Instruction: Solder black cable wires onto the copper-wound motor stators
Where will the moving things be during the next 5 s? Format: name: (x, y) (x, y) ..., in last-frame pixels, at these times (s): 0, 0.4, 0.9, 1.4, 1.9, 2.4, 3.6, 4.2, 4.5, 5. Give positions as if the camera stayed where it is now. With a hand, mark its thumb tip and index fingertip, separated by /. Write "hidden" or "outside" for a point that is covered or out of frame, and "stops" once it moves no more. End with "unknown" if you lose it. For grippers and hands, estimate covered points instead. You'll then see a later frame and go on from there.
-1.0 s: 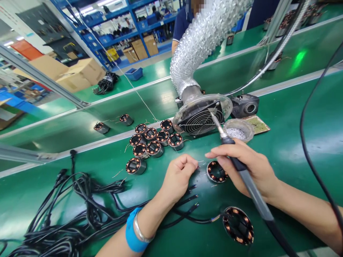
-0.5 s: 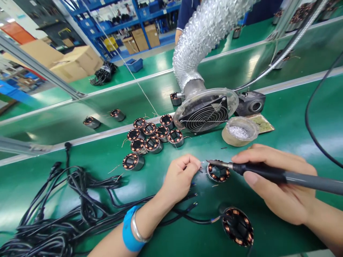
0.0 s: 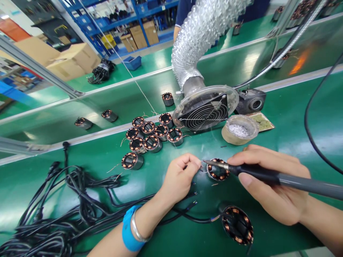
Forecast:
soldering iron with black and grey handle: (271, 177) (266, 201) (269, 197) (250, 181) (272, 203) (269, 202) (239, 180) (277, 201) (270, 203) (272, 203)
right hand: (242, 169)/(232, 167) (239, 186)/(227, 180) (243, 184)/(229, 177) (221, 161)/(209, 158) (242, 186)/(224, 179) (241, 184)/(224, 180) (211, 162)/(203, 162) (243, 181)/(224, 170) (240, 185)/(222, 180) (243, 187)/(226, 180)

